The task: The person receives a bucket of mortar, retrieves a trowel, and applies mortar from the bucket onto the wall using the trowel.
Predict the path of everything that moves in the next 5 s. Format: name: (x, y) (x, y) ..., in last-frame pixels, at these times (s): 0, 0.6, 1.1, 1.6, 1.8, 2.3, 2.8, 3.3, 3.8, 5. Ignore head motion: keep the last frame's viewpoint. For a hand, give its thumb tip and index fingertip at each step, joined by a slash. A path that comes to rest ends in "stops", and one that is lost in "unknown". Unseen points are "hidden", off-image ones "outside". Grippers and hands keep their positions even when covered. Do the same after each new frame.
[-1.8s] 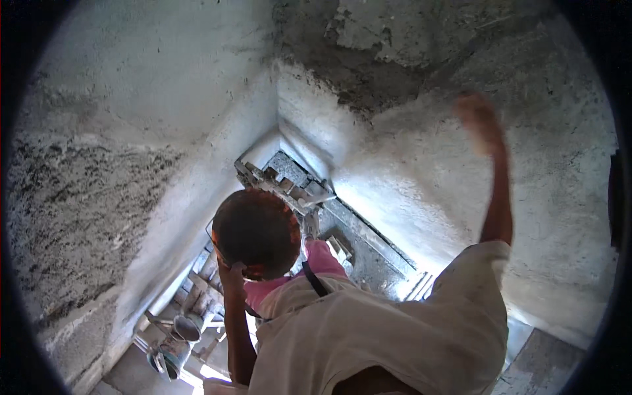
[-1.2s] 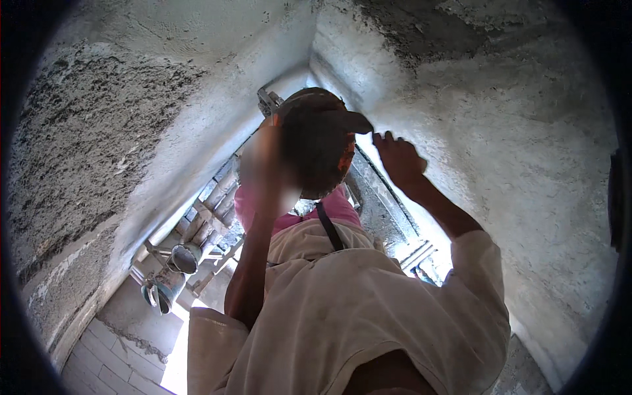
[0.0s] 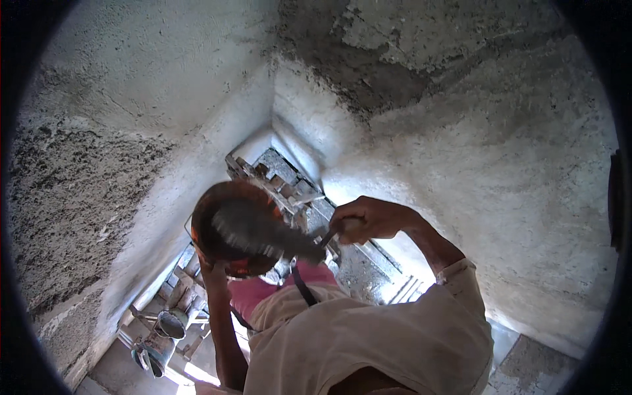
orange mortar bucket: (237, 227) (263, 232) (287, 217) (274, 217) (254, 213) (237, 232) (272, 217) (252, 203) (246, 212) (247, 224)
wooden-handled trowel: (288, 242) (337, 194) (295, 236) (283, 234) (276, 237) (495, 58) (317, 199) (266, 225) (262, 206) (471, 34)
left hand: (225, 262)/(208, 242) (244, 263)/(232, 240) (258, 237)/(246, 203) (247, 241)/(236, 213) (232, 244)/(223, 224) (222, 260)/(209, 237) (241, 221)/(235, 194) (229, 220)/(222, 182) (219, 239)/(203, 201) (217, 247)/(199, 214)
right hand: (343, 241)/(332, 233) (383, 211)/(381, 198) (306, 252)/(307, 239) (314, 249)/(315, 235) (322, 256)/(319, 236) (503, 111)/(498, 96) (360, 220)/(355, 209) (284, 244)/(278, 222) (300, 233)/(299, 213) (487, 93)/(490, 74)

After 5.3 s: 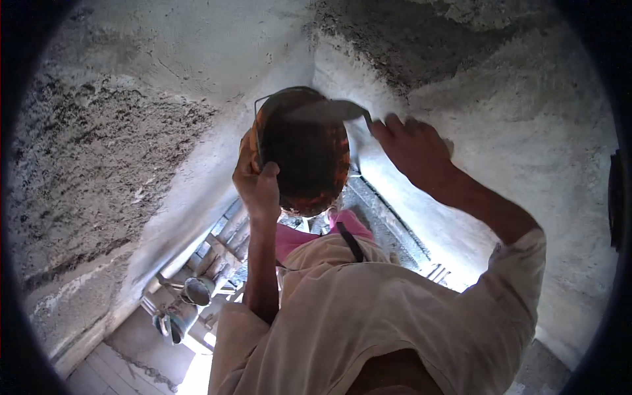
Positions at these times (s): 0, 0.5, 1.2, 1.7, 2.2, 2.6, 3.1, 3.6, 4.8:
orange mortar bucket: (301, 151) (296, 150) (247, 164) (216, 216) (244, 161) (285, 132) (276, 149) (219, 183) (220, 195)
wooden-handled trowel: (336, 112) (297, 181) (255, 162) outside (293, 103) (306, 143) (291, 145) (338, 25) outside
left hand: (272, 169)/(259, 134) (265, 173)/(251, 134) (219, 205)/(201, 179) (200, 253)/(182, 238) (224, 191)/(204, 163) (261, 168)/(234, 127) (245, 188)/(222, 158) (203, 215)/(185, 199) (204, 228)/(187, 218)
right hand: (392, 143)/(386, 126) (327, 204)/(319, 184) (315, 170)/(307, 148) outside (362, 104)/(351, 91) (352, 164)/(337, 141) (354, 162)/(349, 140) (348, 28)/(349, 32) outside

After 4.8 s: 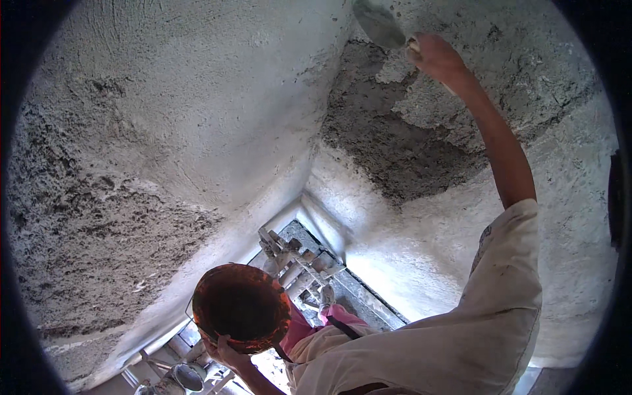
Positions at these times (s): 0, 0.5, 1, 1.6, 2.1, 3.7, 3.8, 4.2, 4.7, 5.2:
orange mortar bucket: (241, 308) (232, 311) (240, 297) (240, 310) (257, 318) (320, 281) (319, 280) (327, 282) (339, 285) (334, 291)
wooden-handled trowel: (383, 28) (363, 156) (351, 111) (389, 33) (412, 141) (326, 264) (321, 264) (350, 253) (337, 301) (335, 287)
left hand: (227, 338)/(207, 325) (220, 340)/(200, 329) (226, 328)/(208, 312) (228, 342)/(206, 329) (245, 350)/(217, 337) (297, 316)/(277, 284) (298, 315)/(279, 284) (300, 313)/(278, 284) (313, 313)/(296, 280) (311, 319)/(290, 291)
right hand: (407, 57)/(413, 50) (377, 154)/(374, 149) (373, 115)/(383, 111) (414, 59)/(417, 50) (429, 164)/(422, 152) (363, 285)/(356, 264) (358, 286)/(352, 265) (394, 276)/(384, 254) (368, 326)/(355, 301) (373, 298)/(368, 283)

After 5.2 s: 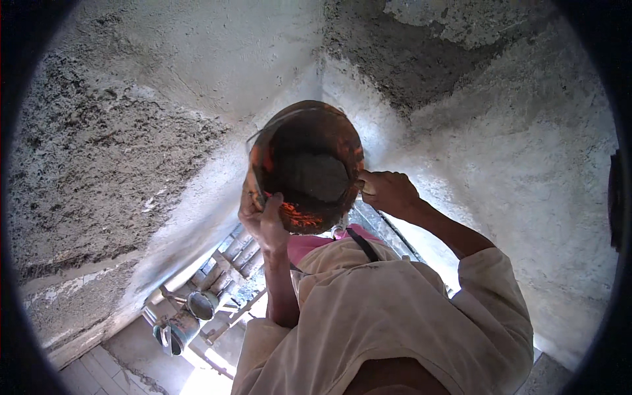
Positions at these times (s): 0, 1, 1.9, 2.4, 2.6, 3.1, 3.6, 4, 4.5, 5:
orange mortar bucket: (306, 166) (256, 194) (315, 136) (298, 145) (281, 157) (262, 179) (303, 141) (304, 128) (319, 112) (320, 110)
wooden-handled trowel: (322, 178) outside (313, 168) (322, 150) (304, 163) (418, 51) (375, 116) (320, 145) (329, 115) (330, 70)
left hand: (280, 196)/(258, 162) (232, 234)/(209, 208) (290, 167)/(272, 125) (264, 178)/(240, 140) (244, 196)/(222, 162) (232, 223)/(206, 193) (276, 165)/(255, 125) (265, 158)/(242, 112) (295, 144)/(269, 96) (292, 146)/(268, 107)
right hand: (363, 194)/(359, 178) (531, 48)/(527, 41) (346, 198)/(341, 179) (369, 177)/(365, 156) (364, 187)/(355, 164) (439, 71)/(434, 68) (442, 152)/(431, 131) (367, 161)/(356, 139) (374, 149)/(364, 124) (368, 105)/(362, 77)

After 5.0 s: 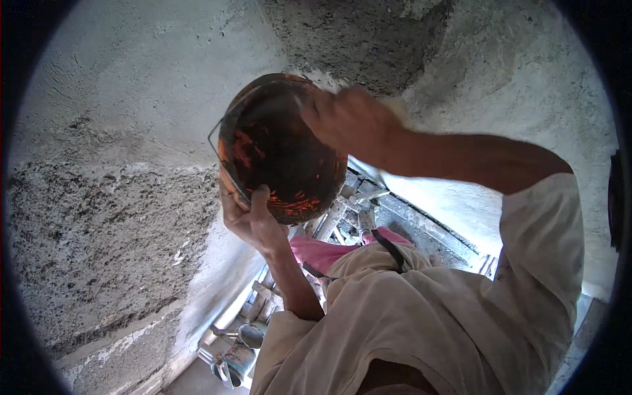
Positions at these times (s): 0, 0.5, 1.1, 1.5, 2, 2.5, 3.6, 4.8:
orange mortar bucket: (282, 148) (291, 148) (282, 180) (279, 209) (312, 214) (303, 154) (258, 195) (265, 150)
wooden-handled trowel: (281, 104) (323, 149) (310, 189) (287, 218) hidden (343, 124) (232, 200) (288, 117)
left hand: (267, 190)/(236, 161) (274, 194)/(242, 169) (269, 227)/(238, 202) (254, 251)/(231, 229) (280, 250)/(259, 219) (291, 189)/(264, 153) (236, 241)/(215, 220) (259, 194)/(226, 160)
right hand: (330, 123)/(314, 98) (380, 156)/(369, 134) (359, 207)/(353, 188) (363, 224)/(344, 201) (551, 59)/(543, 53) (402, 149)/(384, 128) (311, 191)/(290, 163) (341, 141)/(317, 119)

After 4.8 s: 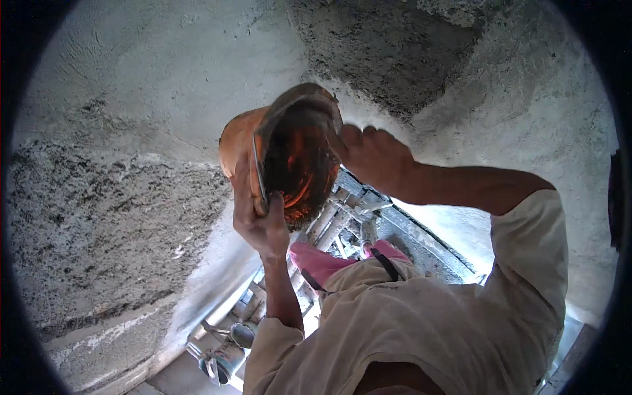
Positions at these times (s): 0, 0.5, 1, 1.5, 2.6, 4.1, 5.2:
orange mortar bucket: (286, 155) (286, 162) (256, 198) (268, 219) (313, 338) outside outside
wooden-handled trowel: (311, 123) (281, 186) (254, 214) (459, 41) (244, 211) (190, 297) (201, 345)
left hand: (275, 199)/(246, 161) (268, 206)/(242, 176) (225, 246)/(207, 225) (234, 269)/(217, 249) (300, 365)/(300, 371) outside/(449, 387) (272, 282)/(291, 276)
right hand: (361, 154)/(340, 129) (324, 218)/(309, 189) (342, 218)/(315, 184) (481, 77)/(476, 71) (270, 210)/(266, 196) (184, 278)/(179, 282) (203, 332)/(201, 330)

